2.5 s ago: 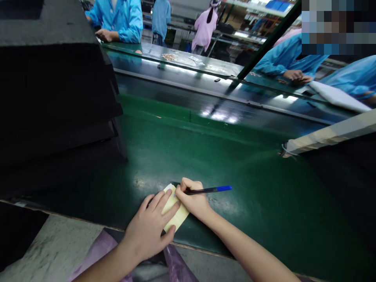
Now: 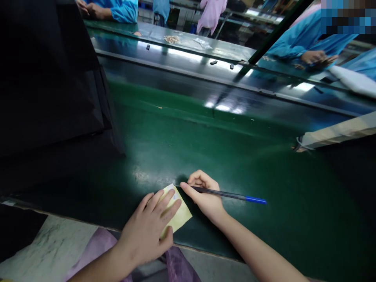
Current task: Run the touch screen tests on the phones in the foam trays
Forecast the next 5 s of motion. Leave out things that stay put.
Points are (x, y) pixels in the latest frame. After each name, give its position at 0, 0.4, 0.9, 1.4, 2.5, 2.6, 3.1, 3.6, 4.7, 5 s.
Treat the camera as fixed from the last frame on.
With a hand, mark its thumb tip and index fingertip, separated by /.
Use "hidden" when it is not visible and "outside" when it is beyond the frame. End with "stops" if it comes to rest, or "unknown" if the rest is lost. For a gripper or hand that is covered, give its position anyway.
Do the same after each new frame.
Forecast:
black pen with blue cap: (223, 193) (217, 196) stops
right hand: (180, 184)/(191, 188) (182, 186)/(195, 199) stops

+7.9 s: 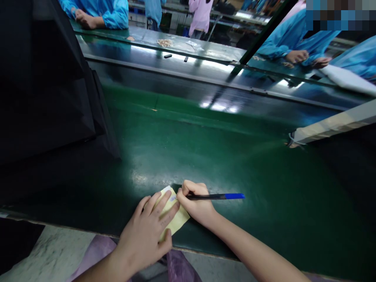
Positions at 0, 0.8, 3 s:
black pen with blue cap: (211, 197) (211, 196) (188, 258)
left hand: (163, 226)/(181, 202) (162, 226)/(181, 202) (160, 222)/(169, 207)
right hand: (181, 190)/(193, 200) (182, 190)/(193, 199) (187, 230)/(187, 212)

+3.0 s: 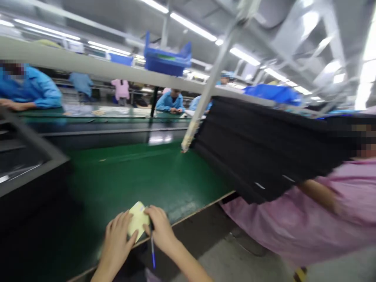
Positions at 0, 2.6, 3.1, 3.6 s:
black pen with blue cap: (152, 243) (108, 201) (103, 223) (108, 216)
black foam tray of phones with test menus: (21, 157) outside outside outside
right hand: (146, 226)/(143, 214) (78, 206)/(89, 205) (82, 201)/(81, 202) (74, 206)/(82, 211)

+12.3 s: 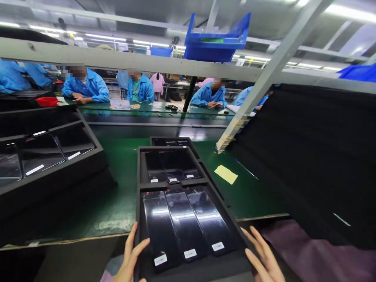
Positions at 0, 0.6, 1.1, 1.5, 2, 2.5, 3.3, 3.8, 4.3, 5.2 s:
left hand: outside/(142, 245) (163, 167)/(163, 164) (157, 164)/(157, 164) (157, 164)/(157, 167) (153, 160)/(156, 159) (142, 174)/(147, 172) (169, 222)/(170, 216) (163, 220)/(166, 220) (163, 218)/(167, 220) (148, 224)/(156, 220)
right hand: (252, 250)/(255, 231) (183, 163)/(189, 160) (184, 163)/(189, 155) (183, 163)/(187, 155) (178, 167)/(183, 157) (166, 161)/(174, 163) (177, 190)/(183, 189) (175, 223)/(190, 208) (173, 222)/(185, 199) (177, 219)/(195, 199)

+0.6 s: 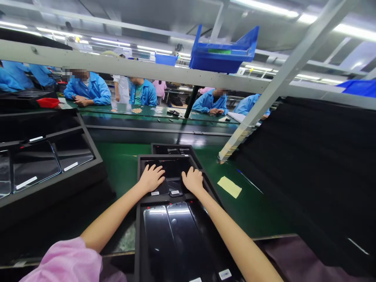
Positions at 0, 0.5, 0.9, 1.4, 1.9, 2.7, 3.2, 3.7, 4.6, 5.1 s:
left hand: (164, 177)/(164, 173) (158, 173)/(158, 173) (158, 174)/(158, 177) (154, 169)/(157, 168) (143, 185)/(147, 183) (171, 242)/(171, 235) (164, 240)/(167, 239) (164, 237)/(167, 239) (148, 244)/(156, 239) (143, 247)/(151, 244)
right hand: (185, 173)/(192, 170) (186, 173)/(191, 164) (185, 173)/(189, 164) (180, 177)/(185, 166) (168, 170)/(176, 172) (179, 205)/(185, 203) (176, 242)/(192, 225) (175, 241)/(188, 216) (179, 240)/(199, 217) (200, 232)/(214, 213)

